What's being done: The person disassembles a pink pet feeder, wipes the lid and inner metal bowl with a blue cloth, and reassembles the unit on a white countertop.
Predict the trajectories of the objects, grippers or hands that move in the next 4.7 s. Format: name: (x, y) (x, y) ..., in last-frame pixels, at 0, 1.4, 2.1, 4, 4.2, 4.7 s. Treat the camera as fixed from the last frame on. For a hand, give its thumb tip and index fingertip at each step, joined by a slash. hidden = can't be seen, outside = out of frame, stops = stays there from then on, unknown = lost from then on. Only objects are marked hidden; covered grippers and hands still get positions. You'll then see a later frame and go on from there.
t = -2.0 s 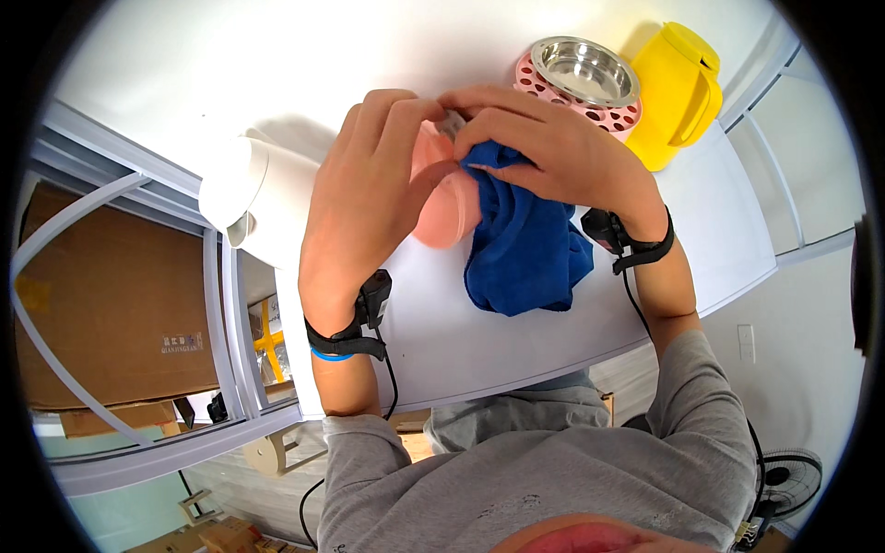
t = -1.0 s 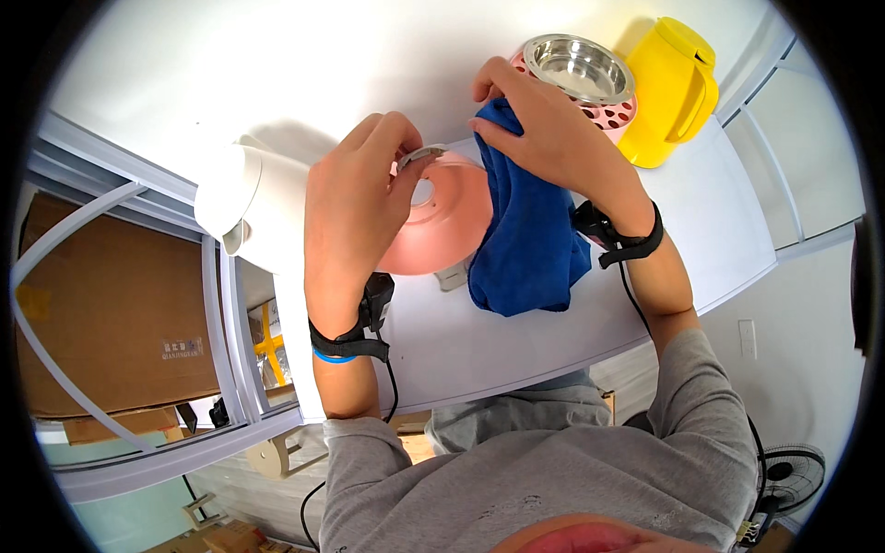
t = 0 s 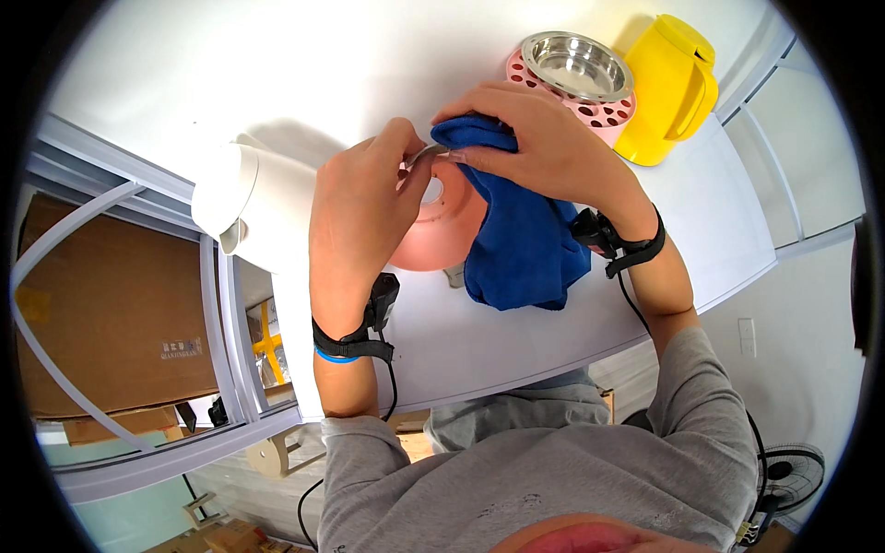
pink lid with grey handle: (440, 218) (440, 218) (447, 228) (452, 179) (445, 187) (448, 177)
left hand: (432, 154)/(409, 154) (449, 188)/(434, 138) (449, 180)/(431, 133) (408, 148)/(403, 132) (411, 140)/(402, 132) (412, 137)/(400, 135)
right hand: (463, 153)/(446, 120) (457, 147)/(452, 110) (474, 171)/(455, 143) (472, 144)/(466, 115) (465, 155)/(454, 130) (489, 127)/(482, 99)

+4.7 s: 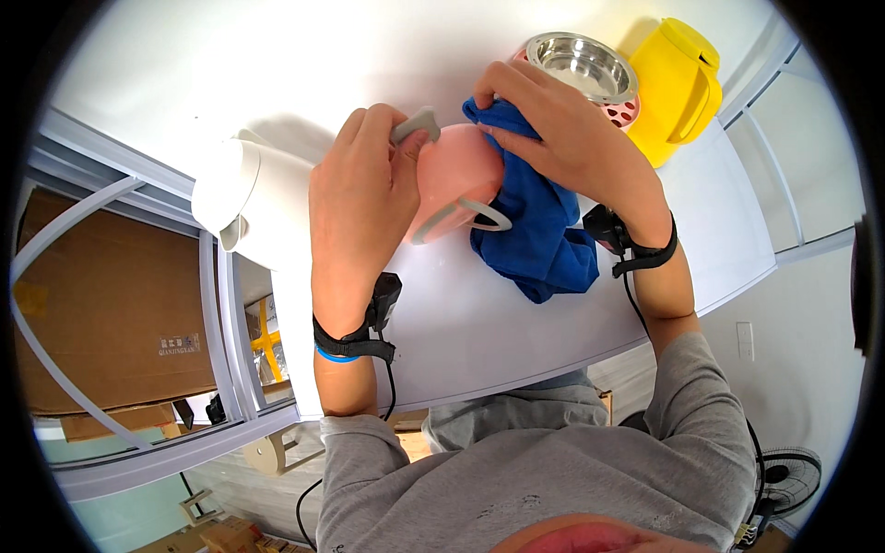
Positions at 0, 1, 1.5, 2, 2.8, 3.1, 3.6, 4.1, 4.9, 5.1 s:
pink lid with grey handle: (452, 176) (443, 186) (440, 185) (425, 196) (435, 222) (438, 207) (446, 214) (448, 207) (441, 182) (441, 184)
blue cloth: (534, 221) (528, 231) (529, 231) (524, 239) (530, 248) (530, 244) (532, 242) (527, 232) (549, 231) (549, 231)
left hand: (416, 135)/(404, 133) (429, 143)/(414, 126) (435, 142)/(418, 122) (421, 137)/(406, 121) (435, 147)/(427, 119) (433, 143)/(430, 116) (435, 146)/(440, 122) (433, 167)/(427, 114) (382, 157)/(394, 101) (361, 157)/(369, 103)
right hand: (494, 127)/(488, 98) (473, 153)/(464, 126) (474, 165)/(464, 138) (468, 170)/(446, 154) (464, 191)/(460, 169) (462, 173)/(466, 144) (461, 169)/(466, 135) (459, 160)/(451, 137) (509, 210)/(457, 106) (510, 213)/(457, 110)

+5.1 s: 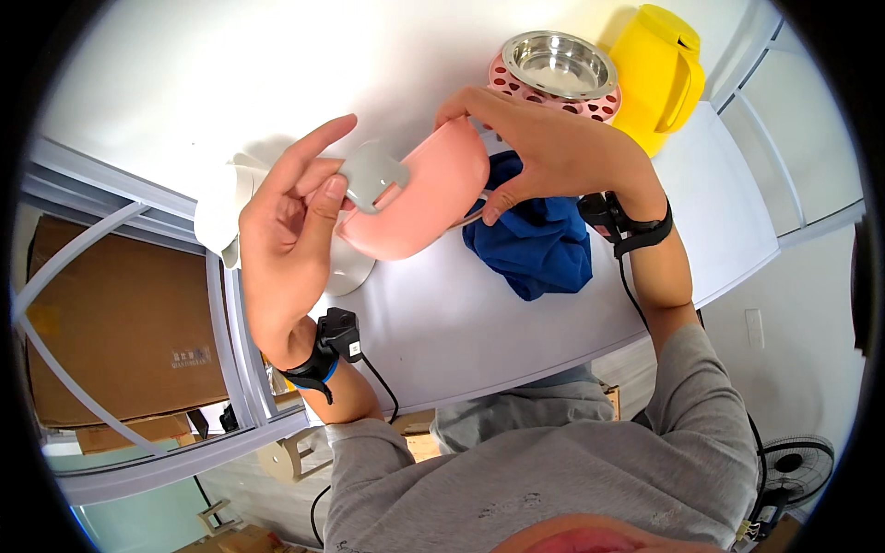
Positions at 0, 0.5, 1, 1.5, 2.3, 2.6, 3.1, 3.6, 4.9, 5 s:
pink lid with grey handle: (425, 194) (428, 169) (469, 83) (514, 69) (631, 96) (649, 137) (648, 145) (651, 130) (502, 66) (498, 69)
blue cloth: (531, 238) (531, 238) (531, 238) (549, 222) (451, 247) stops
stainless steel bowl: (559, 65) (559, 65) (559, 65) (559, 65) (559, 65) (559, 65) (549, 80) (505, 125) hidden hidden
pink feeder base with perforated tray: (556, 104) (556, 104) (556, 104) (556, 104) (556, 104) (551, 116) (552, 128) (523, 181) (503, 190) (503, 190)
left hand: (345, 175)/(349, 123) (296, 146)/(297, 111) (367, 144)/(338, 105) (534, 272)/(554, 237) (521, 146)/(522, 82) (539, 137)/(565, 90) (520, 133)/(533, 104) (496, 189)/(479, 155) (473, 149)/(410, 44) (467, 144)/(411, 53)
right hand: (496, 216)/(437, 120) (509, 188)/(457, 92) (498, 94)/(495, 24) (509, 83)/(516, 2) (674, 18)/(662, 23) (680, 50)/(673, 59) (684, 58)/(680, 70) (713, 34)/(695, 48) (589, 9)/(553, 8) (583, 14)/(545, 17)

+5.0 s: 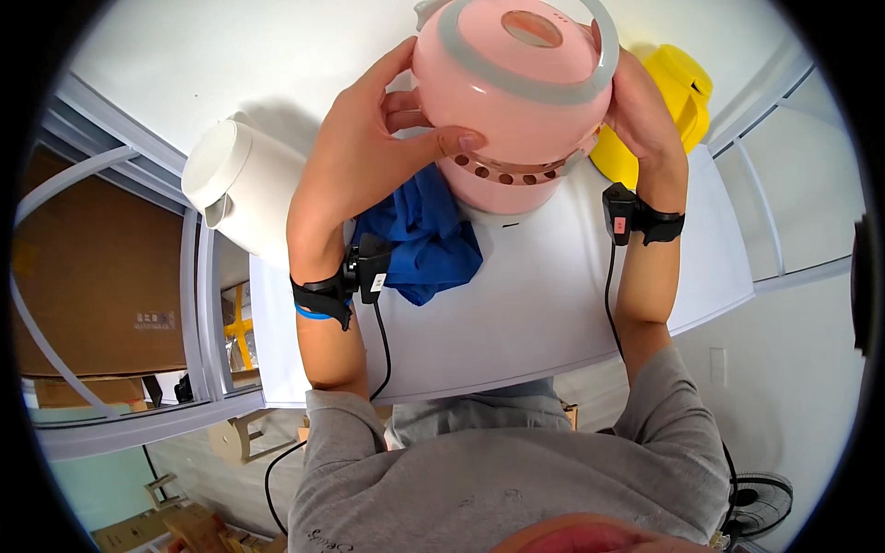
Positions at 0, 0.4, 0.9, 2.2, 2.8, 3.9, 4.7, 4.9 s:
pink lid with grey handle: (512, 76) (512, 86) (513, 112) (511, 117) (507, 108) (574, 98) (595, 267) (598, 247)
stainless steel bowl: hidden hidden hidden hidden hidden (460, 128) (516, 121) (516, 120)
left hand: (469, 142)/(431, 44) (486, 145)/(447, 64) (485, 166)/(459, 92) (478, 169)/(455, 97) (476, 164)/(455, 88) (513, 152)/(489, 24) (484, 162)/(488, 147) (477, 156)/(487, 142)
right hand: (604, 40)/(566, 36) (584, 40)/(548, 29) (561, 65)/(537, 57) (554, 63)/(537, 56) (550, 61)/(534, 50) (625, 80)/(618, 28) (616, 306)/(584, 250) (616, 288)/(585, 241)

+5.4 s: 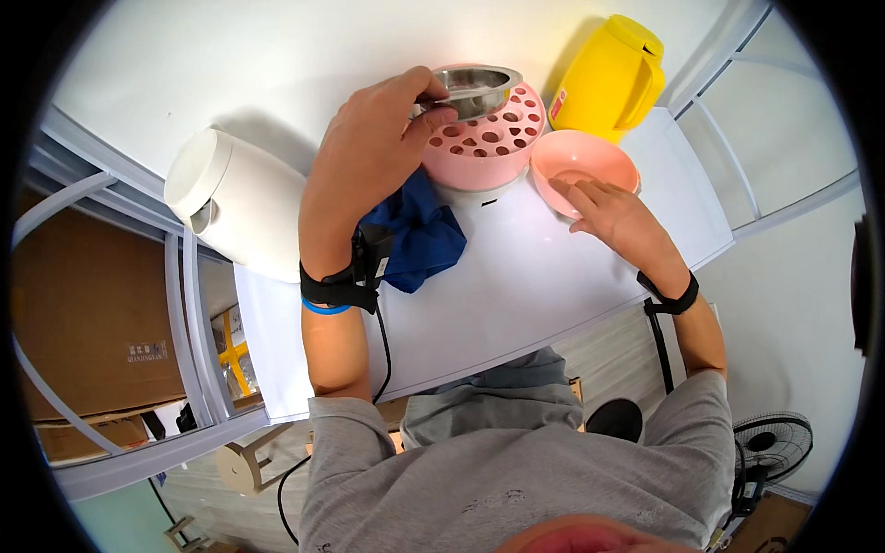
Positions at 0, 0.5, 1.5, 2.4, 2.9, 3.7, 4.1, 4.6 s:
pink lid with grey handle: (584, 171) (624, 159) stops
blue cloth: (419, 235) (419, 235) (406, 230) (416, 96) (441, 88) (448, 95) (462, 95) (431, 98)
stainless steel bowl: (467, 91) (430, 77) (406, 70) (386, 101) (376, 118) (391, 85) (399, 68) (396, 68)
left hand: (445, 112)/(431, 98) (411, 90)/(389, 83) (373, 91)/(362, 86) (372, 116)/(378, 80) (370, 85)/(381, 80) (386, 107)/(394, 79) (403, 105)/(402, 88) (380, 115)/(388, 63)
right hand: (580, 226)/(556, 184) (456, 266)/(421, 224) (456, 238)/(423, 215) (432, 93)/(404, 31) (482, 91)/(454, 23) (490, 98)/(446, 29) (474, 87)/(448, 0) (459, 79)/(413, 31)

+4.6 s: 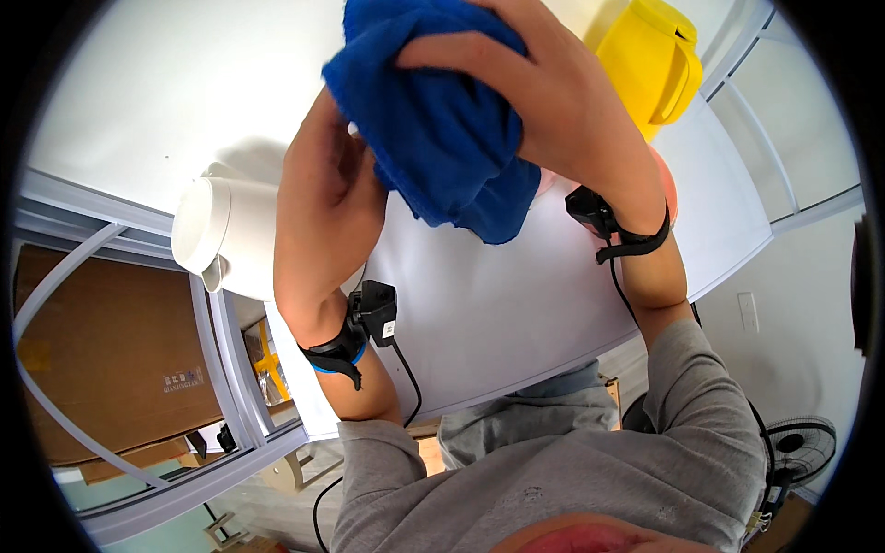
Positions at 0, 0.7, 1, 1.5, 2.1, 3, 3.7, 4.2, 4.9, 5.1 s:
blue cloth: (440, 118) (468, 110) (446, 120) (454, 111) (439, 122) (471, 114) (467, 116) (453, 116) (428, 170) (437, 150)
stainless steel bowl: (394, 85) (389, 86) (396, 184) hidden hidden (391, 91) (391, 92) (367, 102) (319, 51) (345, 47)
left hand: (384, 142)/(384, 81) (390, 135)/(390, 92) (390, 137)/(388, 85) (402, 152)/(400, 85) (406, 172)/(394, 107) (398, 148)/(394, 102) (402, 148)/(405, 99) (349, 120)/(364, 89) (324, 94)/(310, 60) (358, 104)/(335, 61)
right hand: (471, 89)/(402, 45) (473, 82)/(417, 13) (480, 94)/(406, 68) (488, 89)/(415, 50) (472, 105)/(396, 81) (476, 88)/(427, 10) (478, 81)/(433, 10) (477, 98)/(421, 34) (475, 158)/(424, 139) (477, 147)/(436, 107)

